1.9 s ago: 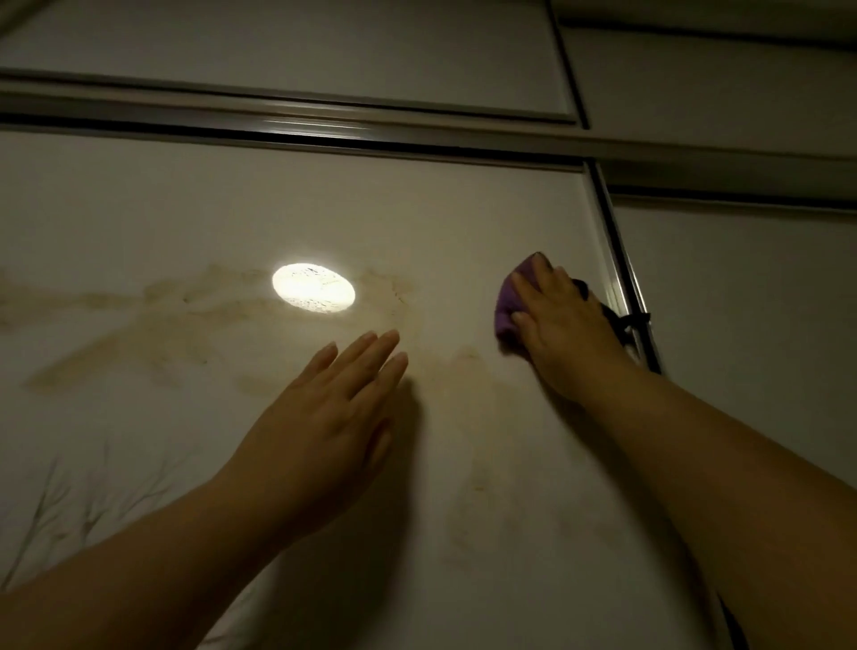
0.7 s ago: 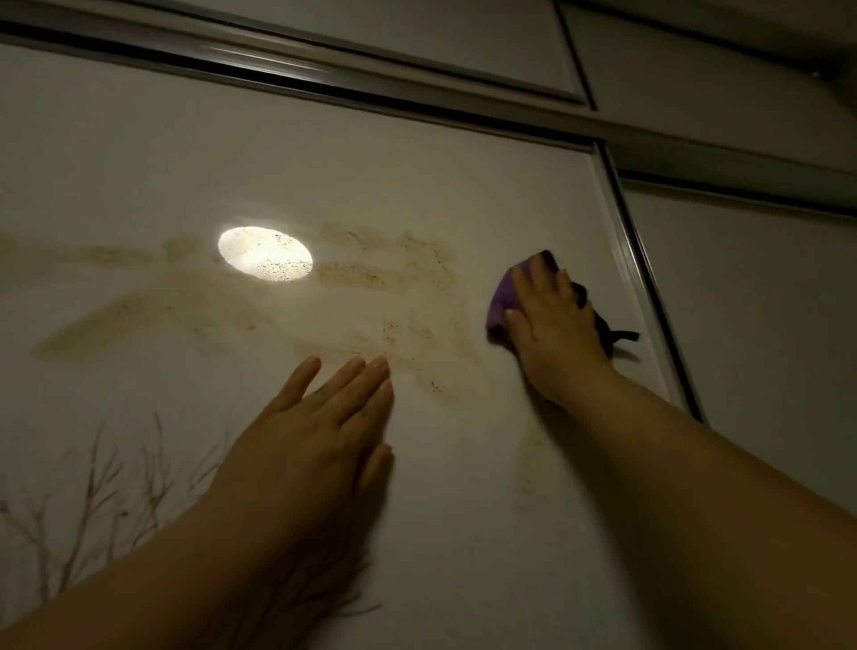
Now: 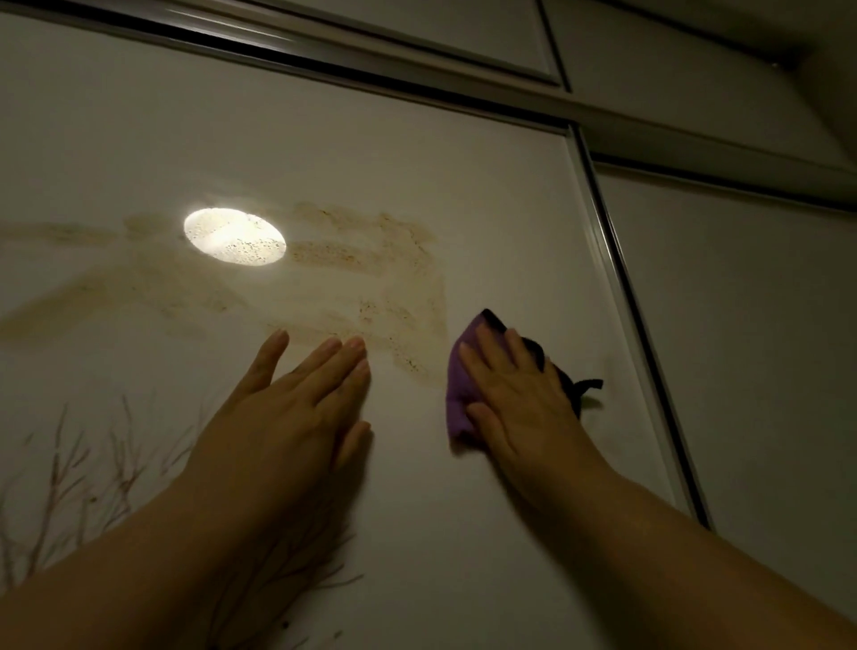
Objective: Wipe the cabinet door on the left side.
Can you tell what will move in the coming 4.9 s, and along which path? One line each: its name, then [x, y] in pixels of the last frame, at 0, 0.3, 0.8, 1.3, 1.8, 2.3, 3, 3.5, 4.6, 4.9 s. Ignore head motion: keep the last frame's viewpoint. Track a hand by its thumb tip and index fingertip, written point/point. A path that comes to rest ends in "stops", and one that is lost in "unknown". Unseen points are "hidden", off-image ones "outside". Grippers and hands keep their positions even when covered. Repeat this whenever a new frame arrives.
purple cloth with black trim: [503, 381] [533, 337] [548, 410] [591, 392] [576, 354] [587, 380] [523, 491] [580, 431] [502, 351] [444, 316]
left hand: [369, 409]/[356, 368] [366, 417]/[355, 370] [377, 431]/[350, 374] [376, 435]/[350, 376] [423, 432]/[398, 369] [424, 437]/[405, 370] [434, 453]/[455, 401] [426, 456]/[432, 397] [338, 411]/[333, 355] [233, 410]/[240, 354]
right hand: [471, 402]/[464, 339] [505, 337]/[515, 291] [515, 416]/[525, 362] [564, 405]/[572, 347] [552, 371]/[557, 316] [563, 398]/[567, 335] [480, 523]/[496, 440] [550, 443]/[563, 378] [464, 368]/[476, 306] [398, 321]/[425, 269]

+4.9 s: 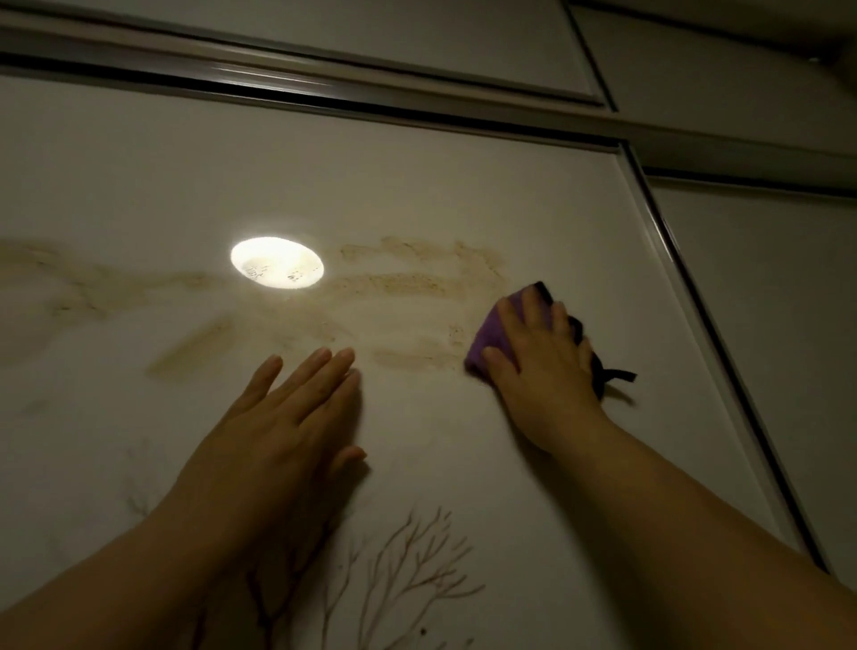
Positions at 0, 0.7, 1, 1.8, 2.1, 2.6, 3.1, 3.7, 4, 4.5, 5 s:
purple cloth with black trim: [526, 338] [395, 359] [480, 278] [482, 252] [363, 227] [404, 282] [437, 322] [350, 414] [422, 392] [344, 386] [207, 394]
left hand: [362, 433]/[350, 381] [294, 450]/[292, 394] [292, 440]/[292, 400] [288, 425]/[296, 405] [289, 436]/[298, 400] [287, 428]/[295, 405] [282, 424]/[290, 396] [236, 425]/[261, 398] [160, 446]/[199, 415] [76, 466]/[108, 407] [25, 449]/[77, 392]
right hand: [484, 344]/[504, 293] [341, 392]/[358, 314] [445, 272]/[458, 243] [465, 255]/[456, 224] [357, 231]/[337, 211] [410, 270]/[385, 223] [419, 328]/[402, 283] [313, 435]/[336, 340] [393, 391]/[401, 328] [304, 400]/[317, 320] [160, 432]/[167, 336]

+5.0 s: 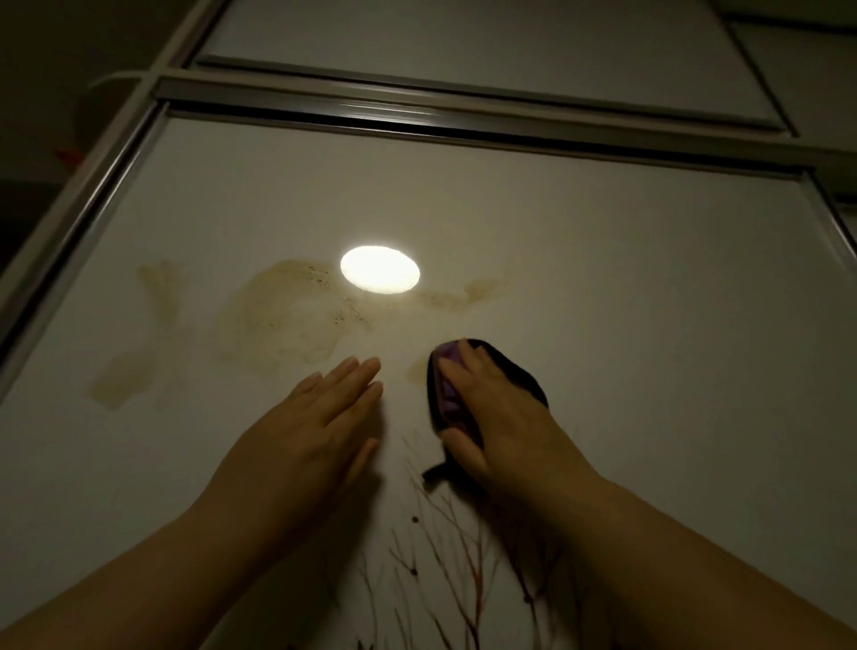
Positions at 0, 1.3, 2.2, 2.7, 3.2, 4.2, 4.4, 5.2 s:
purple cloth with black trim: [474, 399] [330, 384] [386, 323] [344, 301] [228, 337] [134, 274] [152, 318] [163, 328]
left hand: [375, 432]/[375, 388] [249, 467]/[271, 404] [144, 405]/[173, 358] [118, 380]/[149, 334] [69, 380]/[104, 298] [61, 339]/[72, 284] [43, 338]/[58, 290] outside/[46, 288]
right hand: [438, 428]/[440, 348] [295, 382]/[324, 315] [353, 321]/[374, 271] [314, 302]/[332, 249] [210, 357]/[199, 292] [110, 285]/[108, 242] [139, 335]/[125, 280] [127, 336]/[142, 279]

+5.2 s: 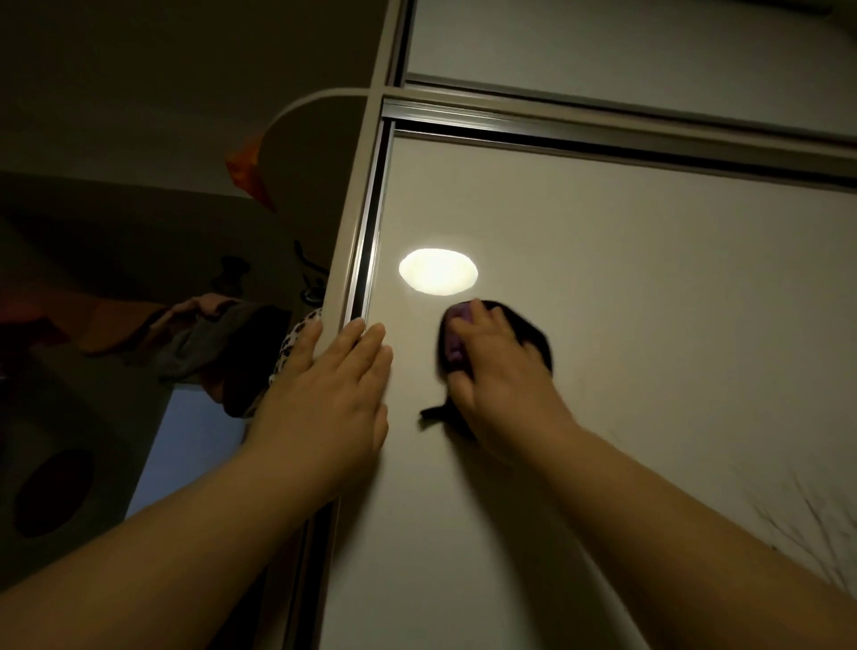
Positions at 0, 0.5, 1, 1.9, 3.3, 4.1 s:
purple cloth with black trim: [483, 358] [562, 365] [640, 402] [637, 365] [757, 439] outside
left hand: [395, 393]/[401, 320] [439, 413]/[439, 350] [470, 426]/[459, 359] [564, 421]/[540, 367] [738, 423]/[702, 363] outside/[803, 393]
right hand: [450, 366]/[452, 307] [532, 376]/[530, 318] [613, 421]/[600, 357] [609, 379]/[603, 319] [728, 466]/[710, 397] outside

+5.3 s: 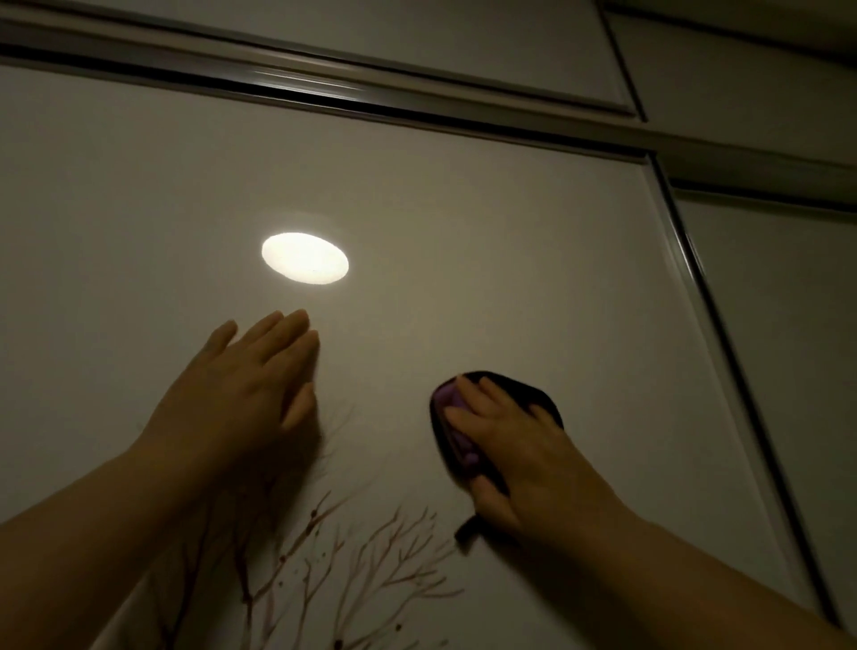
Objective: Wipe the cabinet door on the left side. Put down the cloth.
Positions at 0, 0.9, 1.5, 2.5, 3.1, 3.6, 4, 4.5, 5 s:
purple cloth with black trim: [485, 434] [664, 367] [659, 332] [722, 528] [726, 402] [726, 401] [811, 449] [781, 474] [820, 437]
left hand: [308, 388]/[301, 345] [540, 418]/[533, 361] [516, 413]/[507, 356] [596, 487]/[579, 419] [702, 451]/[657, 395] [751, 460]/[693, 403] [782, 436]/[737, 388] [814, 431]/[766, 381] outside/[820, 399]
right hand: [475, 476]/[443, 404] [641, 379]/[635, 323] [631, 331]/[631, 286] [689, 565]/[678, 477] [721, 424]/[705, 365] [716, 413]/[705, 360] [839, 472]/[780, 414] [788, 511]/[759, 456] [801, 469]/[794, 399]

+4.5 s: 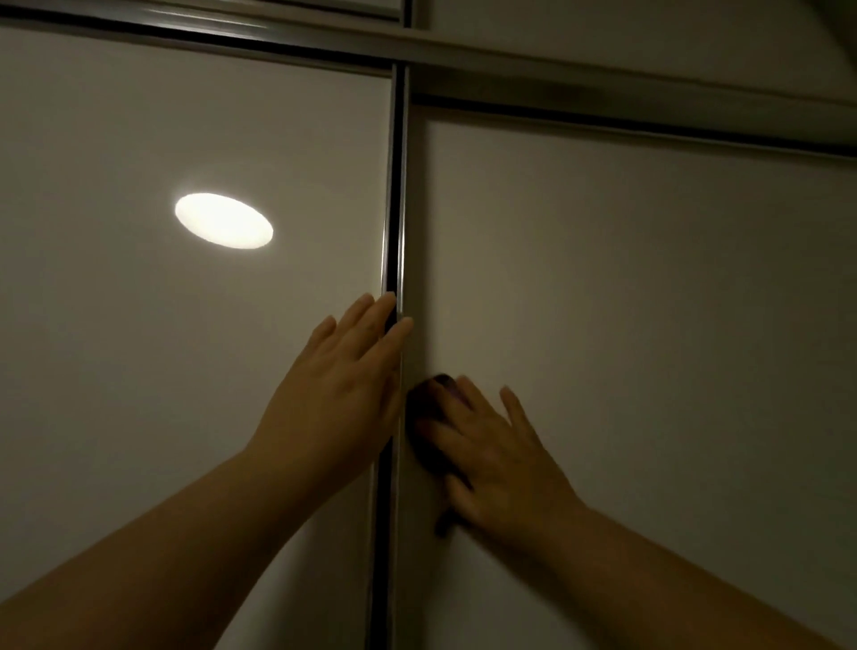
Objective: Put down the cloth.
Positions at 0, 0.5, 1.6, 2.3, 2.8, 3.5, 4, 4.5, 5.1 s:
purple cloth with black trim: [441, 426] [505, 384] [726, 321] [742, 394] [816, 428] [682, 338] [606, 488] [645, 371] [683, 447]
left hand: [398, 373]/[403, 319] [473, 393]/[477, 340] [583, 412]/[559, 354] [647, 418]/[616, 360] [695, 412]/[654, 355] [586, 410]/[556, 352] [531, 435]/[506, 372] [528, 438]/[508, 373] [545, 444]/[517, 379]
right hand: [444, 466]/[413, 406] [474, 420]/[489, 342] [718, 325]/[722, 287] [735, 418]/[723, 369] [820, 457]/[794, 395] [665, 347]/[672, 302] [625, 538]/[584, 478] [596, 397]/[632, 337] [680, 466]/[643, 416]

